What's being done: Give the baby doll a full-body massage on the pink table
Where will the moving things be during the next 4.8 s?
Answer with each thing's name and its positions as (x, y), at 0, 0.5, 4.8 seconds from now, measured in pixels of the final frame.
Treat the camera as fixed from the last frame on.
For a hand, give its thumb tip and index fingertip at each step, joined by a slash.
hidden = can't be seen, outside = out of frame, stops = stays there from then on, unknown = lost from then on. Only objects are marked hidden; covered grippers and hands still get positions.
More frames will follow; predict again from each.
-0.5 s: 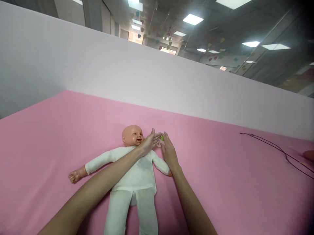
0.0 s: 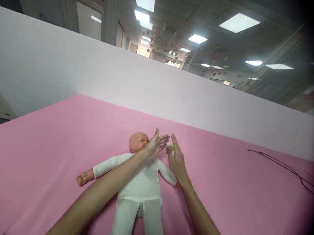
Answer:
left hand: (159, 130)/(171, 135) (150, 121)/(162, 122) unknown
right hand: (166, 147)/(170, 135) (145, 148)/(154, 121) (145, 152)/(143, 135)

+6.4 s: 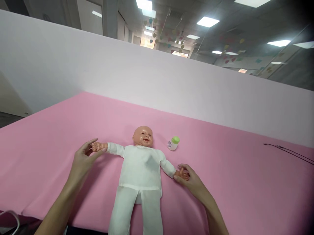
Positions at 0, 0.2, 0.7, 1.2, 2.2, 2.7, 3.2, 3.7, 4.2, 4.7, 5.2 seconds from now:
left hand: (105, 148)/(98, 139) (108, 145)/(106, 146) (133, 170)/(141, 169) (118, 151)/(116, 149) (133, 169)/(140, 168) (120, 155)/(119, 151) (112, 151)/(110, 149) (134, 169)/(139, 166) (122, 158)/(121, 154) (107, 150)/(105, 150) (134, 171)/(141, 169)
right hand: (174, 174)/(178, 167) (182, 164)/(181, 159) (154, 177)/(150, 169) (171, 163)/(170, 156) (153, 182)/(147, 177) (167, 170)/(167, 161) (179, 163)/(176, 155) (151, 182)/(147, 177) (163, 174)/(161, 164) (181, 164)/(176, 157) (148, 184)/(144, 177)

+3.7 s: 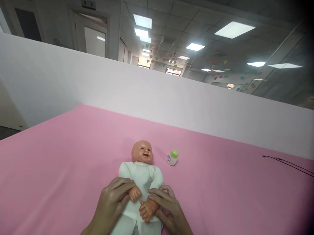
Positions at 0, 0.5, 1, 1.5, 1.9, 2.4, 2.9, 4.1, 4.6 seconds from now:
left hand: (132, 189)/(137, 186) (120, 177)/(118, 172) (104, 168)/(101, 168) (132, 192)/(139, 189) (101, 172)/(97, 166) (127, 195)/(135, 190) (117, 179)/(117, 172) (101, 172)/(96, 159) (88, 172)/(87, 176)
right hand: (151, 205)/(146, 199) (163, 195)/(160, 183) (181, 182)/(176, 174) (147, 208)/(143, 199) (185, 188)/(183, 179) (156, 206)/(153, 194) (166, 199)/(166, 187) (181, 190)/(185, 179) (176, 194)/(182, 183)

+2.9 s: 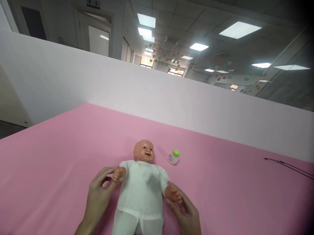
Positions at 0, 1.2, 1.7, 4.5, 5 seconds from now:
left hand: (121, 175)/(120, 168) (106, 168)/(101, 156) (93, 168)/(91, 171) (148, 137)/(169, 133) unknown
right hand: (167, 196)/(167, 184) (182, 187)/(186, 177) (177, 191)/(182, 182) unknown

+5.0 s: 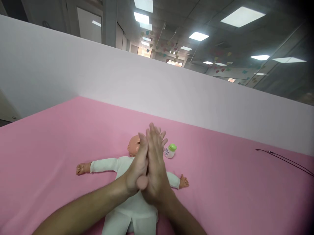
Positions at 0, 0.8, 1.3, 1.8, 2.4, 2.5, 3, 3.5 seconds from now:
right hand: (127, 174)/(150, 130) (141, 167)/(137, 145) (147, 168)/(148, 165) (150, 157)/(147, 160) (156, 158)/(156, 158) (152, 159)/(150, 159) (168, 172)/(172, 179) (176, 181)/(181, 185)

